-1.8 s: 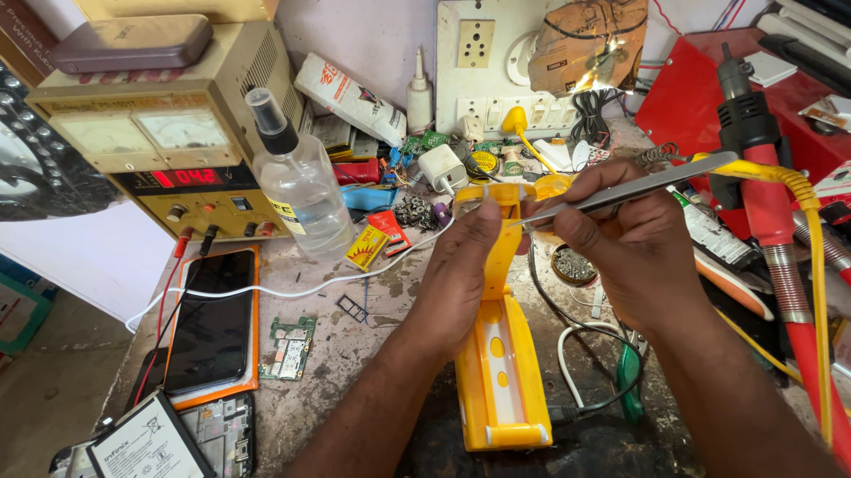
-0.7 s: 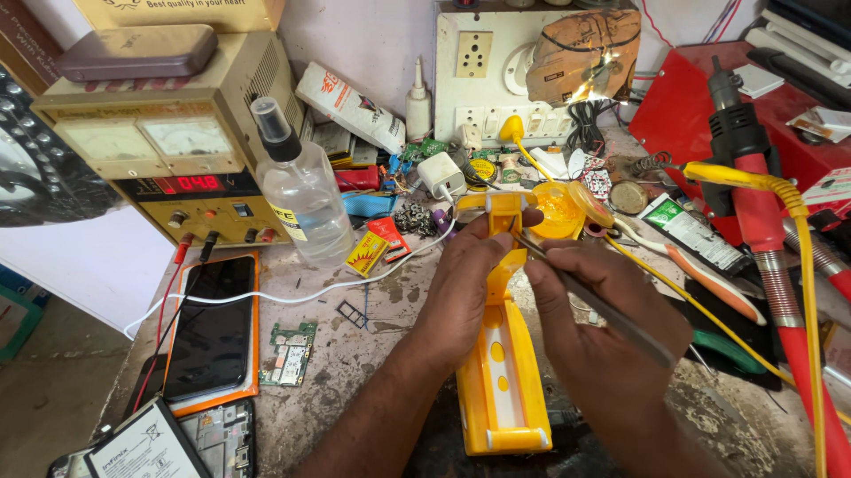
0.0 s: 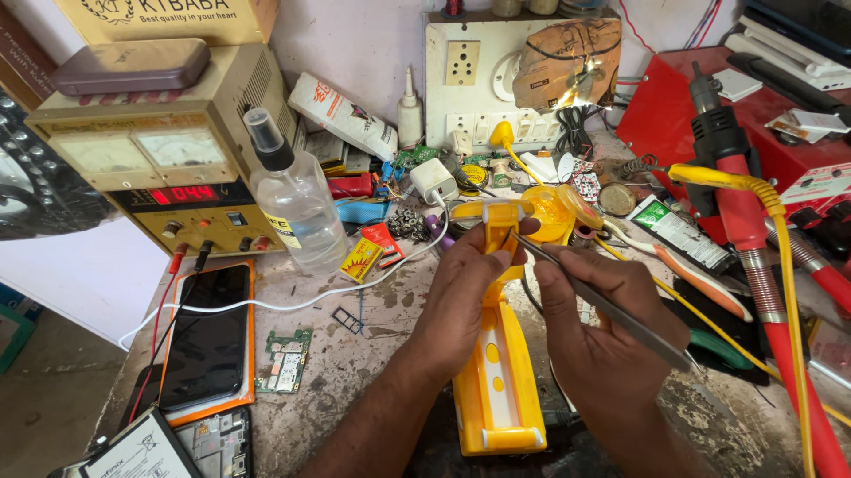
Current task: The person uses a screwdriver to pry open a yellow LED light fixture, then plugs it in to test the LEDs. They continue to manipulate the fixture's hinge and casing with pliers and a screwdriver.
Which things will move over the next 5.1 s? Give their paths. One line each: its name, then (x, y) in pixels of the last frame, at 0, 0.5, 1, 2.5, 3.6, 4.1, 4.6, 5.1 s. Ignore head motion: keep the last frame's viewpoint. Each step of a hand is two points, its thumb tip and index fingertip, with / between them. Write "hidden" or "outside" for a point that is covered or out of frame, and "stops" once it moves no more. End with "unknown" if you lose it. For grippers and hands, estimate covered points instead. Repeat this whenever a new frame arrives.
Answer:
yellow and white folding LED lamp: (493, 316) (495, 316) (496, 315) (499, 316) (495, 298) (497, 295) (501, 289) (507, 290)
metal tweezers: (602, 303) (588, 309) (583, 315) (636, 279) (617, 333) (626, 317) (573, 240) (587, 237)
left hand: (501, 255)/(532, 226) (502, 256)/(535, 226) (503, 257)/(536, 224) (510, 260)/(541, 230) (493, 274)/(513, 253) (488, 255)/(517, 249) (494, 247)/(523, 240) (498, 250)/(525, 229)
right hand: (545, 270)/(568, 261) (537, 273)/(560, 261) (530, 274)/(556, 263) (572, 252)/(586, 254) (550, 305)/(575, 299) (562, 304)/(580, 294) (538, 257)/(530, 265) (546, 253)/(541, 257)

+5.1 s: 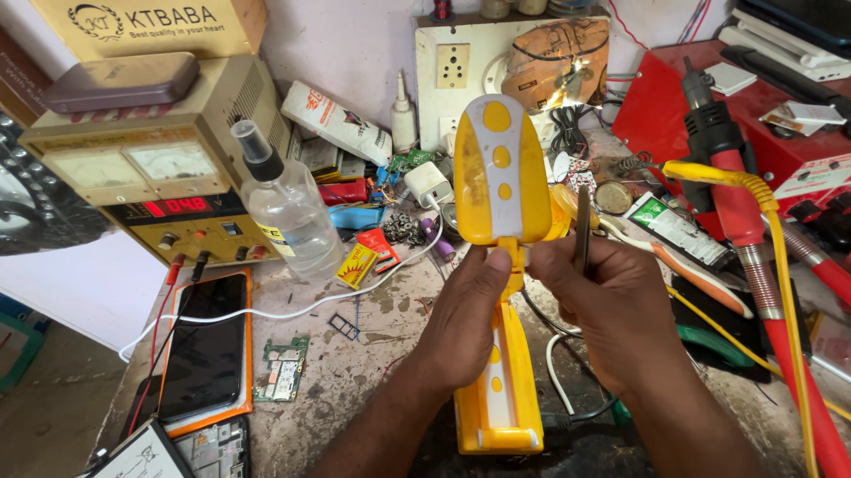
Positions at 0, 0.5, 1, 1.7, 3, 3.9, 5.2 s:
left hand: (493, 253)/(521, 230) (485, 250)/(523, 227) (492, 249)/(523, 225) (492, 250)/(517, 228) (494, 257)/(499, 217) (493, 262)/(485, 206) (492, 257)/(482, 197)
right hand: (541, 254)/(537, 258) (547, 257)/(541, 263) (546, 258)/(543, 261) (551, 251)/(544, 269) (545, 262)/(538, 258) (539, 260)/(533, 258) (548, 250)/(555, 228)

